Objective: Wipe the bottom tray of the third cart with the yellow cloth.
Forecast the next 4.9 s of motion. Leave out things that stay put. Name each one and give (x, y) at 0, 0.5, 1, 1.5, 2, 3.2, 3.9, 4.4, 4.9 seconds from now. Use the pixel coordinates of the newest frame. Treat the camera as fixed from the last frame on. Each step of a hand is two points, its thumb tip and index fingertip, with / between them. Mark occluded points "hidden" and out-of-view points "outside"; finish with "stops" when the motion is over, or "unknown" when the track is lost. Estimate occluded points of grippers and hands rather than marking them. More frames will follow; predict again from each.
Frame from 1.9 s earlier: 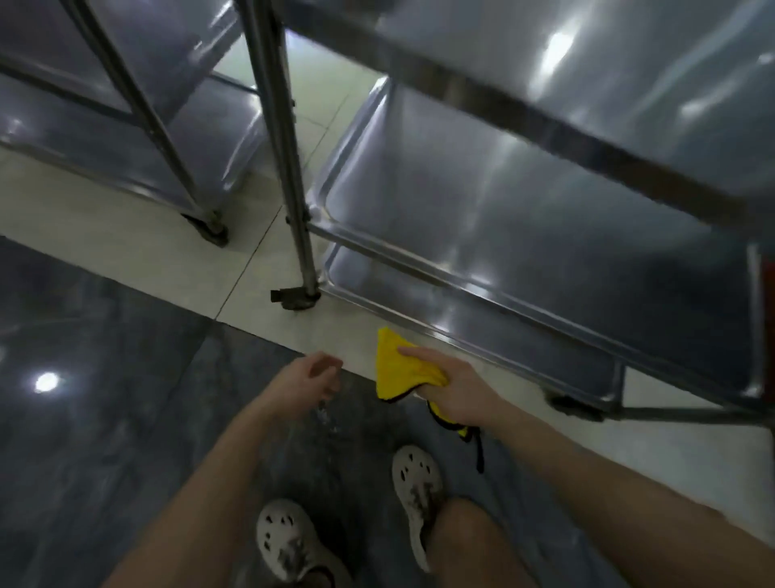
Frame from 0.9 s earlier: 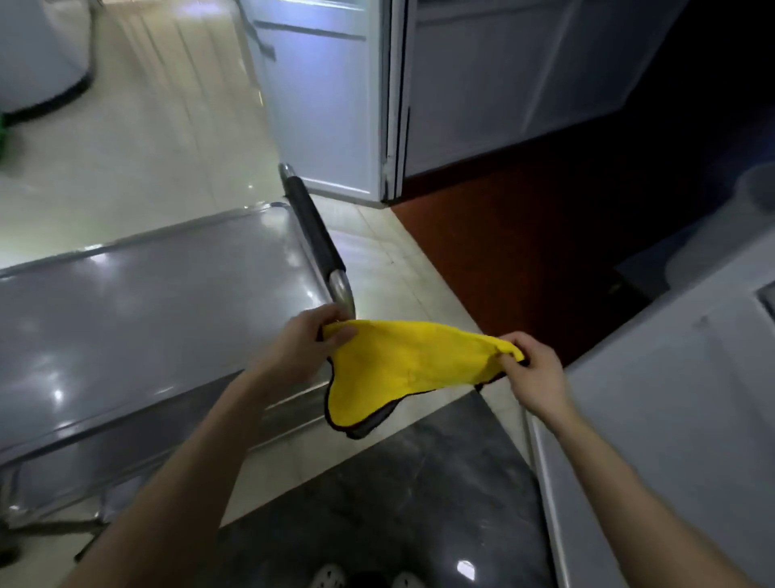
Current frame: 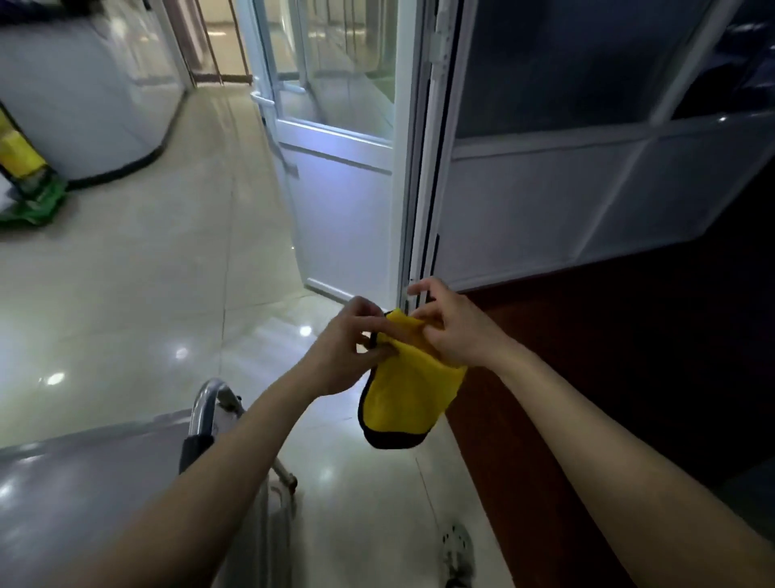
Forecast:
yellow cloth with black trim: (406, 382) (274, 254) (150, 257) (43, 348) (123, 383) (220, 517) (216, 558) (265, 565) (224, 544)
left hand: (388, 347)/(401, 338) (269, 246)/(246, 222) (169, 270)/(140, 274) (35, 366)/(26, 385) (150, 386)/(143, 385) (263, 487)/(274, 476) (285, 499)/(288, 493) (284, 498)/(286, 487) (281, 495)/(283, 487)
right hand: (424, 332)/(407, 296) (277, 248)/(291, 248) (114, 245)/(129, 243) outside (89, 390)/(77, 410) (224, 505)/(224, 530) (229, 539)/(227, 573) (278, 542)/(282, 572) (234, 525)/(236, 555)

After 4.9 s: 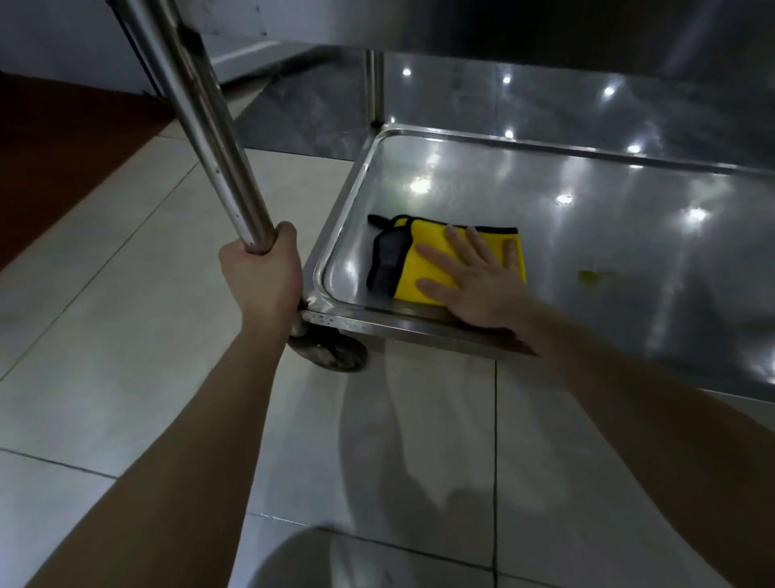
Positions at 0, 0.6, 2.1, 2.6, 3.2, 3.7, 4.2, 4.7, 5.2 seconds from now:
yellow cloth with black trim: (446, 263) (386, 199) (432, 284) (535, 298) (543, 189) (516, 287) (647, 241) (512, 217) (567, 290)
left hand: (287, 230)/(277, 254) (286, 228)/(270, 263) (296, 215)/(291, 239) (465, 257)/(452, 237) (450, 272)/(436, 257) (443, 274)/(434, 258) (445, 278)/(437, 255) (446, 278)/(435, 259) (441, 287)/(431, 276)
right hand: (422, 281)/(424, 243) (356, 211)/(363, 183) (414, 302)/(406, 265) (511, 314)/(507, 274) (513, 193)/(520, 172) (494, 303)/(486, 266) (611, 248)/(620, 222) (484, 226)/(487, 201) (534, 302)/(542, 262)

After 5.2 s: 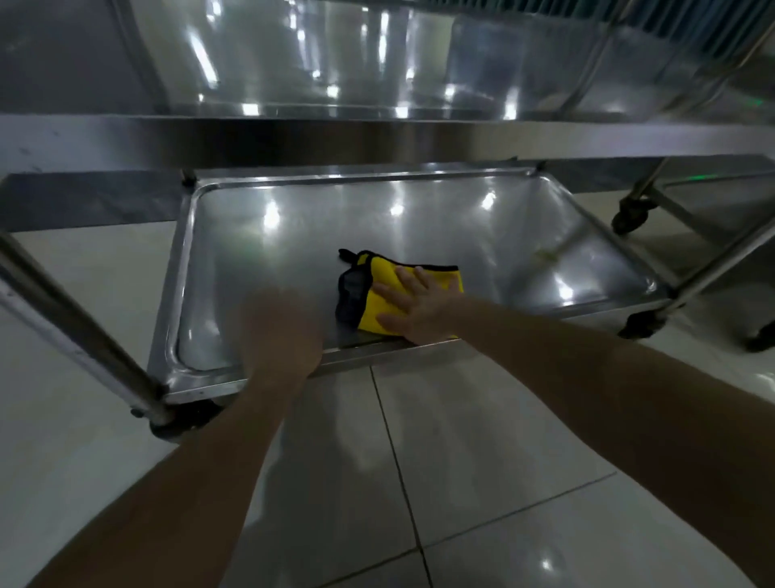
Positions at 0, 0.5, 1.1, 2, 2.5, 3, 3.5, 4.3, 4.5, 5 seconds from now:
yellow cloth with black trim: (400, 297) (449, 279) (506, 270) (541, 226) (504, 277) (605, 255) (490, 230) (528, 296) (538, 308) outside
left hand: (299, 328)/(287, 320) (308, 309)/(290, 302) (430, 258)/(420, 248) (428, 260)/(421, 247) (429, 259)/(421, 247) (434, 261)/(419, 251) (433, 261)/(419, 252) (497, 340)/(499, 302) (500, 328)/(500, 309) outside
right hand: (379, 315)/(376, 279) (418, 291)/(411, 262) (481, 278)/(465, 248) (511, 214)/(514, 200) (481, 282)/(464, 258) (571, 244)/(570, 226) (463, 223)/(456, 206) (543, 344)/(510, 299) (590, 335)/(562, 310) outside

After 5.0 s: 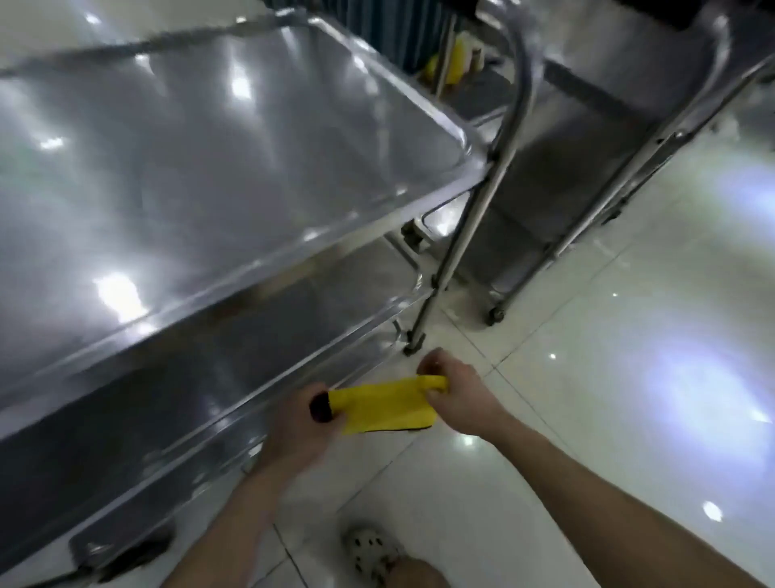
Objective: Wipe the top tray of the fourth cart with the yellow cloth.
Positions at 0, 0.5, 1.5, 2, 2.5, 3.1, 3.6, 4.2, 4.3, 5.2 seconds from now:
yellow cloth with black trim: (379, 406) (569, 261) outside (774, 77) (724, 75) (671, 83) (651, 102) (635, 73) (615, 67) (573, 75)
left hand: (343, 418)/(326, 414) (507, 231)/(482, 210) outside (752, 100)/(727, 70) (694, 86)/(675, 61) (663, 91)/(632, 67) (631, 23)/outside (587, 14)/outside (588, 14)/outside (591, 6)/outside
right hand: (433, 393)/(420, 379) (662, 222)/(641, 197) outside outside (771, 56)/(739, 40) (698, 71)/(661, 54) (653, 97)/(613, 90) (626, 77)/(607, 56) (605, 68)/(587, 48) (566, 79)/(538, 62)

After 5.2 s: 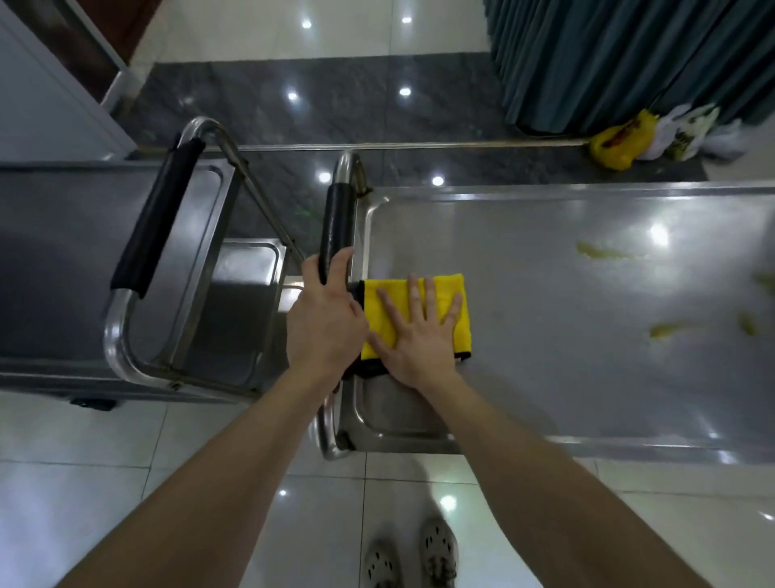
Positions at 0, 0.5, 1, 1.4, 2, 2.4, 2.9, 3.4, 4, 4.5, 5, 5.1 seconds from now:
yellow cloth with black trim: (409, 323) (498, 404) (552, 281) (437, 223) (407, 334) (488, 392) (603, 402) (676, 355) (623, 208) (664, 323) (742, 373) (748, 372)
left hand: (350, 297)/(346, 249) (351, 300)/(350, 251) (348, 300)/(345, 250) (344, 296)/(340, 250) (347, 294)/(344, 246) (350, 294)/(347, 247) (474, 355)/(479, 306) (582, 354)/(566, 268) (577, 332)/(568, 252) (576, 337)/(567, 257) (671, 341)/(647, 261) (672, 344)/(647, 259)
right hand: (369, 330)/(386, 289) (465, 406)/(482, 360) (518, 278)/(538, 245) (404, 229)/(417, 199) (374, 348)/(382, 307) (457, 404)/(463, 357) (564, 405)/(584, 356) (643, 362)/(658, 318) (600, 205)/(610, 181) (634, 329)/(647, 290) (709, 375)/(726, 333) (716, 376)/(731, 333)

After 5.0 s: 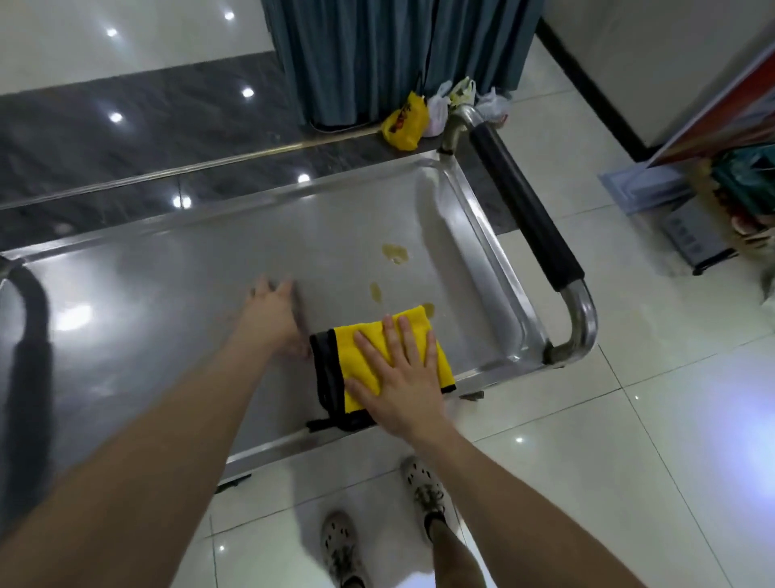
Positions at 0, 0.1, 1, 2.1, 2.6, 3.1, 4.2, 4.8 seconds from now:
yellow cloth with black trim: (381, 366) (388, 363) (371, 202) (432, 218) (400, 233) (403, 349) (305, 355) (274, 292)
left hand: (310, 358)/(291, 281) (315, 359)/(295, 277) (319, 352)/(295, 269) (321, 352)/(296, 268) (319, 344)/(294, 261) (291, 377)/(260, 298) (246, 381)/(206, 302) (143, 419)/(98, 340)
right hand: (355, 377)/(365, 332) (361, 376)/(370, 330) (344, 209)/(355, 179) (404, 222)/(417, 193) (373, 242)/(381, 209) (373, 380)/(383, 318) (275, 386)/(281, 328) (238, 313)/(256, 264)

